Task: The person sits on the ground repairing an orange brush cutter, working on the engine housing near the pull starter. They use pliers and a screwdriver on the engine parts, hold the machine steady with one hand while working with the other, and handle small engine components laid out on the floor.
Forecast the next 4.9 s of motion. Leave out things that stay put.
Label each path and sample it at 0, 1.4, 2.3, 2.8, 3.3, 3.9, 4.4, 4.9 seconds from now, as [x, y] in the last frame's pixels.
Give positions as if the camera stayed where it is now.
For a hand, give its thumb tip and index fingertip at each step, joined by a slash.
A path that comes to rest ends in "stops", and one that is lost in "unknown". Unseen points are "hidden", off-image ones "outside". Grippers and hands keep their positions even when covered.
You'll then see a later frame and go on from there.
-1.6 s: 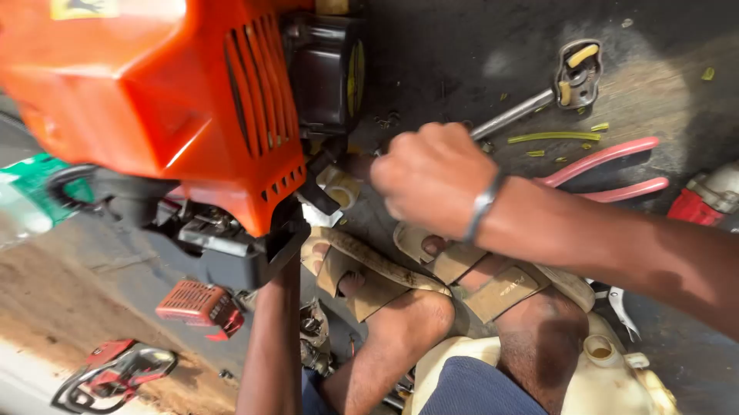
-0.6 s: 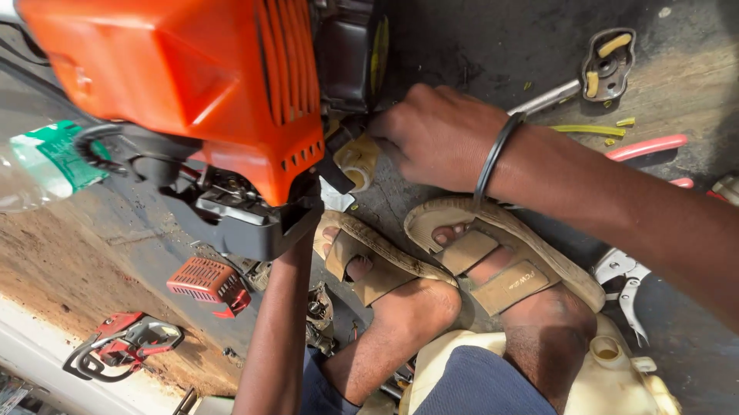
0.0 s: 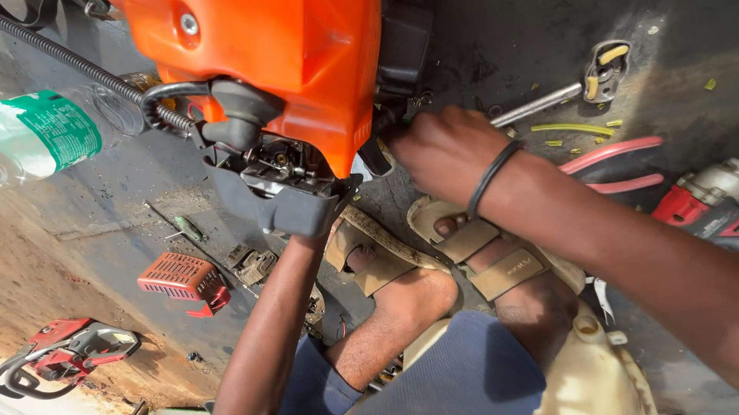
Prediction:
orange brush cutter: [277, 69] [201, 121] [171, 97] [138, 98] [140, 107] [155, 94] [162, 115] [178, 116]
left hand: [286, 178]/[288, 157] [288, 181]/[296, 168] [315, 187]/[305, 177] [310, 182]/[298, 173] [295, 185]/[286, 179] [317, 193]/[307, 181] [326, 183]/[318, 166] [320, 203]/[316, 197]
right hand: [424, 160]/[411, 148] [440, 172]/[432, 169] [438, 149]/[412, 142] [434, 150]/[417, 137] [451, 155]/[425, 142] [446, 143]/[433, 129] [462, 143]/[434, 137] [480, 159]/[487, 153]

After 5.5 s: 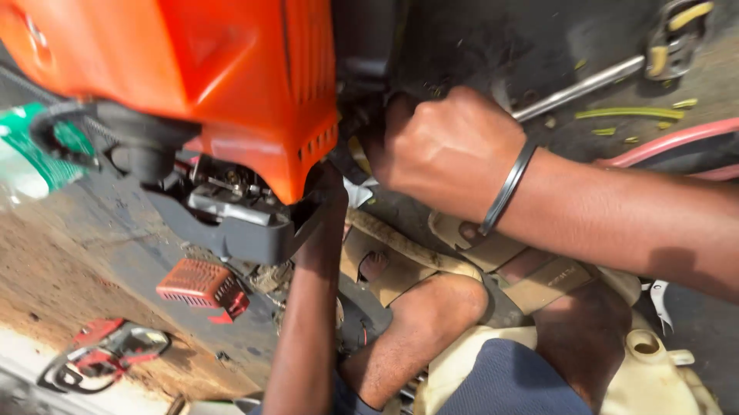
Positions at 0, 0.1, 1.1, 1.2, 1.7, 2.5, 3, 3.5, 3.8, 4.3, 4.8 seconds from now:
orange brush cutter: [196, 75] [176, 79] [154, 82] [139, 89] [128, 96] [171, 90] [198, 66] [227, 38] [243, 39] [206, 81] [144, 87]
left hand: [331, 178]/[329, 167] [332, 175]/[330, 163] [299, 176]/[305, 160] [298, 177]/[303, 163] [316, 166]/[311, 155] [329, 165]/[310, 153] [344, 185]/[329, 176] [347, 187]/[336, 180] [342, 190]/[334, 184] [292, 159]/[291, 157] [278, 158]/[283, 160]
right hand: [419, 160]/[431, 162] [413, 154]/[422, 159] [394, 130]/[379, 115] [394, 122]/[379, 108] [416, 119]/[386, 117] [426, 147]/[435, 141] [384, 180]/[392, 176] [331, 176]/[336, 177] [343, 175]/[349, 173] [349, 225]/[351, 216] [411, 170]/[391, 123]

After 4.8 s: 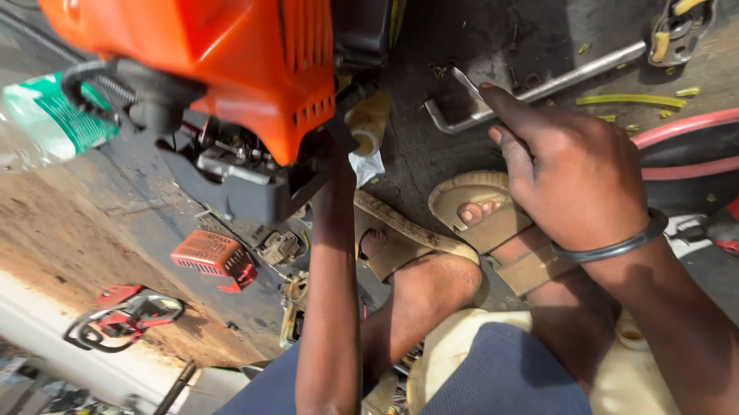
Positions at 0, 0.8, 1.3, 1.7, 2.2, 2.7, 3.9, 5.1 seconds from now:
orange brush cutter: [219, 58] [161, 68] [154, 76] [156, 80] [158, 80] [230, 43] [167, 37] [116, 27]
green-handled screwdriver: [491, 106] hidden hidden hidden hidden hidden hidden [407, 107]
left hand: [334, 135]/[337, 138] [304, 160]/[301, 155] [303, 168]/[304, 160] [303, 164]/[293, 158] [319, 147]/[314, 140] [325, 143]/[318, 131] [284, 141]/[277, 122] [289, 146]/[272, 136]
right hand: [498, 136]/[484, 89] [415, 125]/[375, 104] [394, 105]/[378, 92] [412, 117]/[384, 104] [387, 152]/[389, 146] [384, 149]/[383, 155] [420, 156]/[408, 152] [419, 141]/[355, 99]

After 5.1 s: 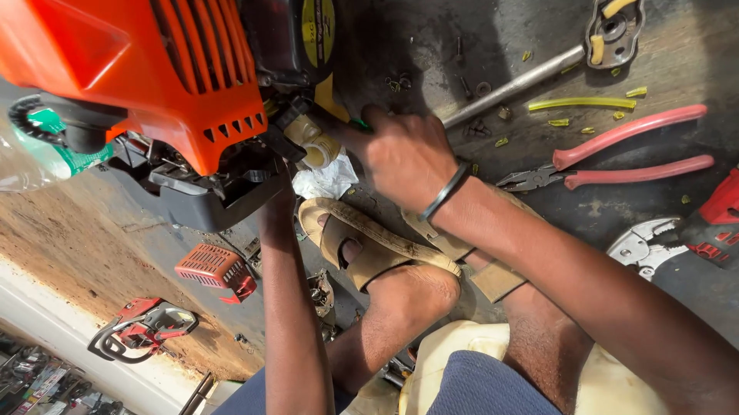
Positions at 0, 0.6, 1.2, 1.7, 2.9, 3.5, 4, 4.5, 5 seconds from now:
orange brush cutter: [144, 63] [153, 76] [153, 81] [149, 82] [166, 76] [177, 81] [169, 75] [175, 75] [168, 75]
green-handled screwdriver: [359, 123] [352, 133] [343, 132] [368, 122] [373, 130] [368, 120] [364, 111] [436, 71] [430, 67]
left hand: [286, 156]/[271, 147] [282, 159]/[274, 143] [286, 162]/[279, 147] [282, 165]/[272, 149] [283, 168]/[279, 156] [292, 155]/[280, 144] [284, 157]/[279, 149] [295, 157]/[291, 152] [295, 156]/[294, 156]
right hand: [373, 152]/[314, 118] [369, 156]/[326, 127] [352, 156]/[300, 125] [390, 153]/[333, 121] [388, 159]/[322, 120] [369, 143]/[362, 135] [359, 130]/[318, 125] [447, 96]/[417, 49] [440, 104]/[415, 50]

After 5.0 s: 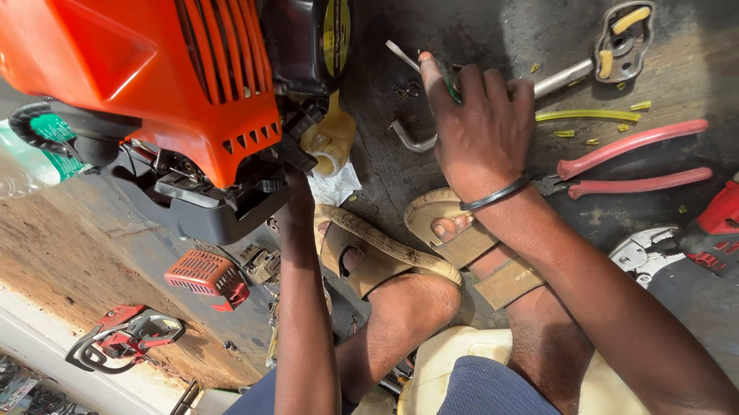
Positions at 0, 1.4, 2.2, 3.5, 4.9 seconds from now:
orange brush cutter: [162, 75] [226, 99] [199, 106] [236, 106] [223, 137]
green-handled screwdriver: [442, 76] [456, 107] stops
left hand: [294, 160]/[292, 159] [321, 161]/[322, 166] [317, 172]/[319, 157] [319, 172]/[323, 163] [130, 165]/[40, 132]
right hand: [450, 113]/[428, 58] [320, 139]/[318, 125] [324, 151]/[322, 136] [316, 154]/[313, 158] [327, 156]/[312, 156]

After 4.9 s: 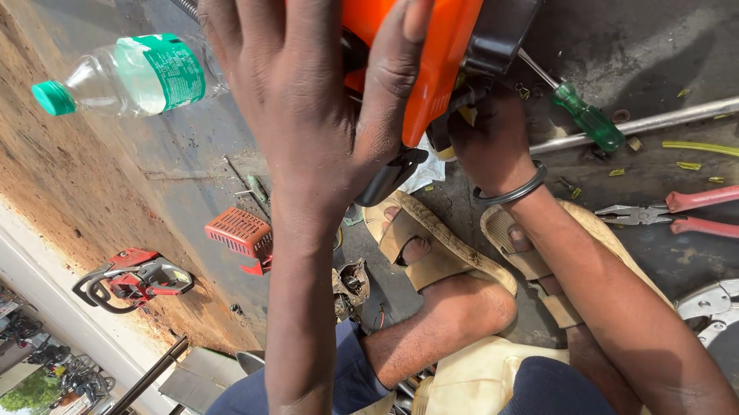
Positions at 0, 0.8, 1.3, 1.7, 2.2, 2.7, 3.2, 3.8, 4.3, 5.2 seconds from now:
orange brush cutter: [404, 58] [401, 51] [401, 55] [404, 51] [392, 49] [383, 48] [401, 34] [412, 15] [429, 11] [396, 1]
pink-handled pliers: [687, 213] [687, 213] [687, 213] [687, 213] [687, 213] [687, 213] [681, 224] [673, 226] [590, 201] [487, 186]
left hand: [384, 42]/outside [414, 53]/outside [441, 44]/outside [406, 103]/[325, 37] [440, 151]/[446, 140] [414, 141]/[409, 144] [415, 139]/[417, 145] [420, 138]/[425, 138] [431, 141]/[433, 134] [416, 157]/[421, 149]
right hand: [453, 114]/[440, 110] [444, 109]/[431, 113] [435, 117]/[428, 110] [453, 123]/[433, 119] [463, 134]/[455, 122] [604, 183]/[668, 119] [648, 247]/[678, 226] [660, 257]/[684, 240] [560, 257]/[549, 230] [478, 249]/[474, 192]

